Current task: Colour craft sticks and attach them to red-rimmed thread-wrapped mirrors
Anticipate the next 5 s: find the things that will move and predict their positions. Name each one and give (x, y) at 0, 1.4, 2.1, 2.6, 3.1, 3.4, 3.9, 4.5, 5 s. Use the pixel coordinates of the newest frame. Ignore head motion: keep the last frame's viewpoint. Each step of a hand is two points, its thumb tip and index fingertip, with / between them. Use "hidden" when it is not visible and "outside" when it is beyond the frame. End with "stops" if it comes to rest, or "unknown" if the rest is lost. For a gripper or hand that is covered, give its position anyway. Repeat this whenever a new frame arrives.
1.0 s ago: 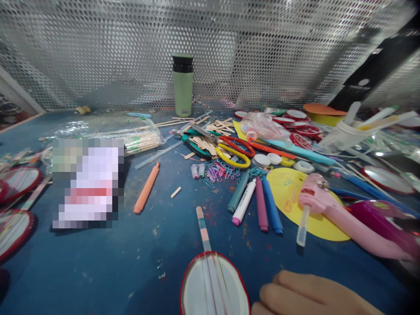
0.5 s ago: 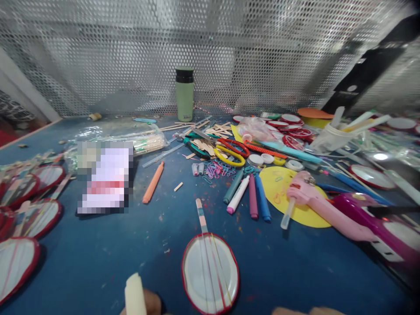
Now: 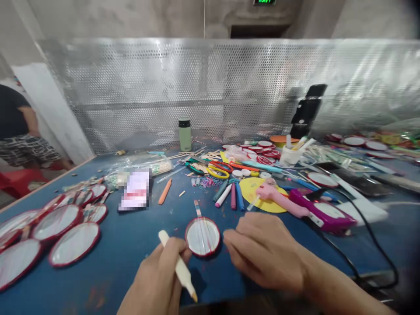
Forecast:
cream-yellow marker: (178, 265) (202, 177) (203, 185) (206, 183) (206, 182) (207, 182) (209, 181) stops
left hand: (185, 259)/(189, 264) (213, 176)/(208, 189) (217, 184)/(222, 189) (205, 217)/(233, 190) (190, 222)/(230, 181) (190, 221)/(230, 179) (191, 221)/(229, 177) (189, 225)/(229, 179) (186, 227)/(225, 180)
right hand: (229, 244)/(231, 254) (203, 184)/(204, 176) (201, 186)/(199, 188) (202, 185)/(202, 188) (204, 185)/(202, 185) (205, 183)/(203, 183) (208, 180)/(206, 182) (212, 176)/(211, 180) (217, 171)/(216, 177)

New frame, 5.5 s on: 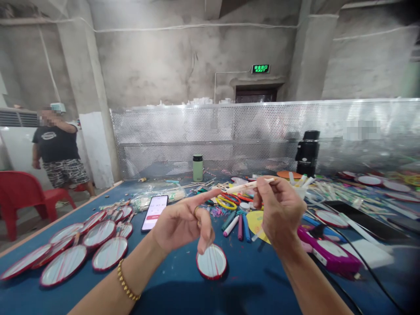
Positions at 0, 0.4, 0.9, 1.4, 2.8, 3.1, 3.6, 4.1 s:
cream-yellow marker: (248, 186) (225, 201) (213, 216) (211, 219) (211, 217) (209, 217) (199, 221) (176, 197)
left hand: (196, 219)/(224, 193) (169, 208)/(209, 194) (167, 232)/(195, 209) (163, 234)/(194, 211) (164, 233)/(191, 211) (161, 235)/(188, 214) (144, 242)/(173, 222) (149, 248)/(174, 230)
right hand: (259, 177)/(258, 182) (231, 192)/(231, 195) (213, 207)/(214, 212) (209, 212)/(212, 215) (215, 202)/(211, 206) (213, 204)/(208, 208) (206, 206)/(200, 206) (178, 192)/(174, 196)

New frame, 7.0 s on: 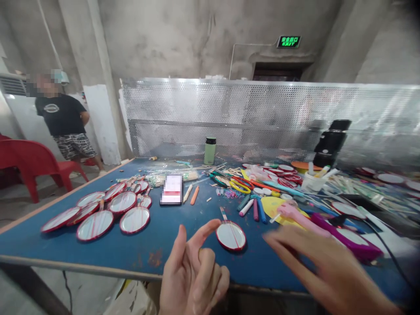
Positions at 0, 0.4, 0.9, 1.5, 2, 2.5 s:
orange marker: (195, 195) (194, 196) (231, 189) (264, 248) (267, 245) (210, 191)
left hand: (190, 230)/(223, 224) (172, 228)/(200, 218) (179, 225)/(209, 216) (207, 236)/(250, 227) (208, 239)/(253, 229) (187, 230)/(223, 224)

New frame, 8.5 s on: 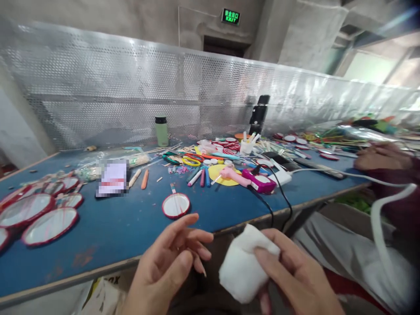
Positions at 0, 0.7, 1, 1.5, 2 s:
left hand: (186, 243)/(193, 215) (199, 239)/(188, 211) (200, 243)/(193, 214) (200, 242)/(192, 210) (189, 237)/(187, 212)

